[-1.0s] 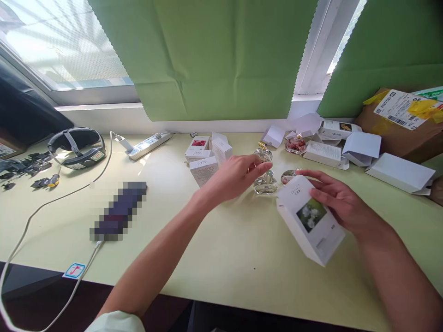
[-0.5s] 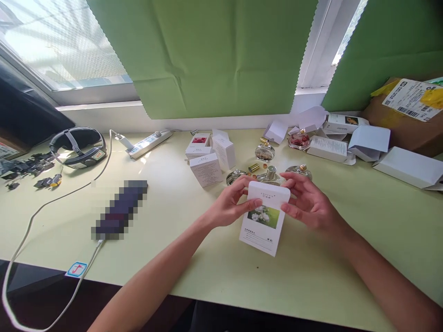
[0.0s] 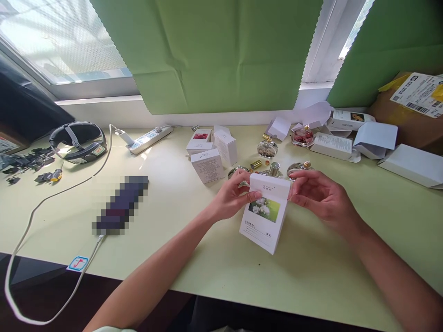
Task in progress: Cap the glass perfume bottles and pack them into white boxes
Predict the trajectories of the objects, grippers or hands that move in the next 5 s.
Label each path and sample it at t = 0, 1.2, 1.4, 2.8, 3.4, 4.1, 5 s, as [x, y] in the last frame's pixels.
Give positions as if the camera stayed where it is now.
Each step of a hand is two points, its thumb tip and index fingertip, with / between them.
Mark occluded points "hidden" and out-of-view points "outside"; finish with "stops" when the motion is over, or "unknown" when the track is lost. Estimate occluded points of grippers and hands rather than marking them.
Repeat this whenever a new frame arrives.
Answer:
white perfume box with flower picture: [264, 214] [258, 232] [265, 223] [279, 242] [277, 241] [269, 244] [272, 243]
white cardboard box insert: [280, 127] [280, 127] [280, 127] [278, 127] [279, 124] [304, 187] [270, 187]
left hand: [260, 194]/[260, 187] [254, 198]/[265, 202] [251, 190]/[266, 185] [272, 217]/[273, 204] [271, 216]/[274, 203] [269, 220]/[274, 197] [254, 193]/[250, 168]

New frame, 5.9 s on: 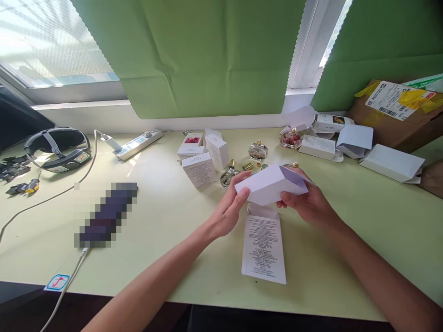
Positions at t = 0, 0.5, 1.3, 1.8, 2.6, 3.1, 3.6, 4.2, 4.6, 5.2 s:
white perfume box with flower picture: [264, 244] [264, 244] [264, 248] [270, 233] [272, 208] stops
white cardboard box insert: [270, 185] [271, 184] [281, 189] [288, 173] [307, 170] [305, 168] [296, 176] [291, 181] [287, 182] [283, 185]
left hand: [246, 188]/[251, 175] [255, 198]/[259, 176] [264, 211]/[252, 212] [265, 226]/[268, 213] [264, 216]/[259, 184] [260, 207]/[259, 181] [261, 207]/[260, 180] [259, 205]/[264, 184] stops
right hand: [280, 195]/[277, 174] [278, 193]/[276, 173] [294, 195]/[290, 190] [301, 183]/[295, 181] [313, 190]/[331, 158] [313, 185]/[336, 150] [308, 194]/[338, 145] [304, 194]/[337, 144] [298, 198]/[320, 153] [293, 199]/[302, 161]

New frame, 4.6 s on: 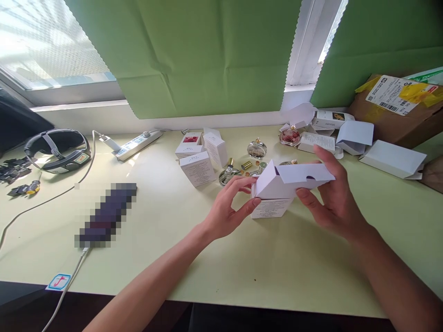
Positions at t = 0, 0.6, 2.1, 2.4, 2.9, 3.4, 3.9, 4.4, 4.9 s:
white cardboard box insert: [285, 180] [281, 183] [277, 193] [274, 198] [270, 200] [268, 200] [265, 204] stops
left hand: [257, 202]/[261, 182] [257, 202]/[261, 183] [256, 202]/[258, 186] [256, 207]/[262, 189] [255, 208]/[261, 190] [251, 205]/[259, 187] [263, 215]/[263, 192] [260, 217]/[260, 192] [256, 214]/[257, 191]
right hand: [296, 195]/[317, 149] [292, 197]/[299, 158] [293, 189]/[291, 188] [290, 194]/[288, 195] [285, 198]/[284, 200] [283, 198]/[281, 200] [280, 205]/[275, 201] [272, 214]/[265, 193] [274, 205]/[273, 196]

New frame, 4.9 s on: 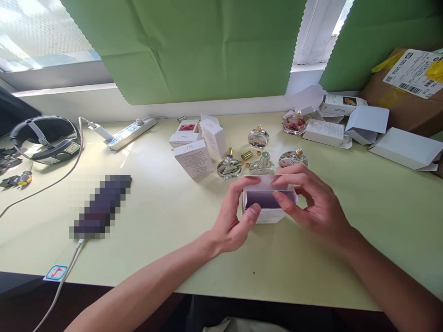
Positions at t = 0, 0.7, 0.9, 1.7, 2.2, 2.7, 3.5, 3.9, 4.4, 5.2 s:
white perfume box with flower picture: [269, 203] [257, 222] [260, 229] [243, 203] [239, 193] [213, 224] [259, 192] [258, 199] [257, 205] [257, 205]
white cardboard box insert: [267, 198] [262, 198] [267, 199] [243, 193] [238, 189] [247, 188] [262, 186] hidden hidden hidden
clear glass perfume bottle with silver cap: [262, 166] [262, 166] [262, 166] [262, 166] [269, 169] [278, 160] [309, 159] [267, 182] [259, 182] [260, 183]
left hand: [257, 209]/[258, 184] [247, 193]/[256, 187] [252, 194]/[261, 196] [228, 199]/[233, 176] [228, 196]/[229, 173] [222, 160]/[225, 176] [243, 184]/[246, 166] [246, 188]/[244, 169] [240, 189]/[246, 171] [240, 189]/[250, 176]
right hand: [276, 199]/[275, 190] [323, 146]/[323, 144] [309, 152]/[309, 149] [271, 181]/[271, 158] [266, 177]/[266, 166] [281, 167]/[280, 158] [306, 175]/[308, 156] [276, 198]/[279, 176] [273, 193]/[271, 176] [273, 198]/[273, 182]

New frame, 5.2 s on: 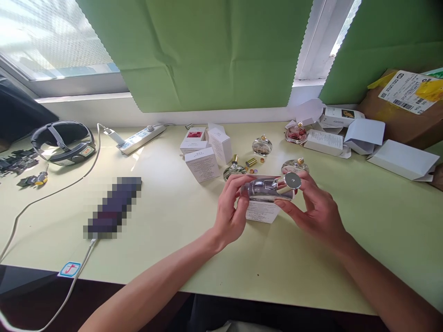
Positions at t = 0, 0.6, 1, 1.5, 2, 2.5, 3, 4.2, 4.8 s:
white perfume box with flower picture: [262, 208] [262, 210] [264, 211] [263, 210] [263, 211] [259, 210] [263, 196] [261, 197] [259, 196]
clear glass perfume bottle with silver cap: [267, 188] [265, 192] [266, 192] [261, 189] [257, 198] [258, 196] [260, 193] stops
left hand: [246, 194]/[256, 182] [247, 202]/[259, 184] [261, 203]/[261, 186] [257, 199]/[260, 185] [260, 207]/[263, 189] [256, 211]/[262, 185] [252, 201]/[257, 177] [247, 190]/[255, 190] [247, 190]/[255, 188]
right hand: [277, 203]/[277, 188] [275, 203]/[273, 187] [273, 206]/[270, 186] [263, 192]/[251, 178] [268, 198]/[257, 196] [277, 209]/[268, 213] [281, 179]/[270, 178] [277, 183]/[270, 185] [273, 189]/[272, 179]

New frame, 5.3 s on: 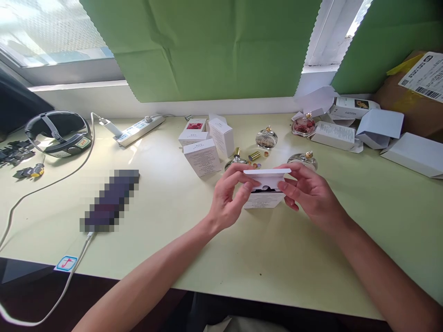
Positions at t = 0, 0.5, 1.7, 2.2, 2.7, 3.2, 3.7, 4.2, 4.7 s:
left hand: [251, 186]/[257, 188] [251, 186]/[242, 186] [254, 188]/[262, 186] [253, 191]/[262, 191] [249, 191]/[264, 195] [248, 196]/[267, 197] [263, 196]/[275, 190] [261, 196]/[272, 185] [254, 186]/[263, 177]
right hand: [280, 183]/[276, 173] [284, 184]/[275, 178] [281, 192]/[273, 186] [281, 193]/[273, 190] [277, 198]/[272, 191] [278, 197]/[273, 194] [283, 195]/[276, 194] [282, 197]/[278, 184] [282, 196]/[275, 195]

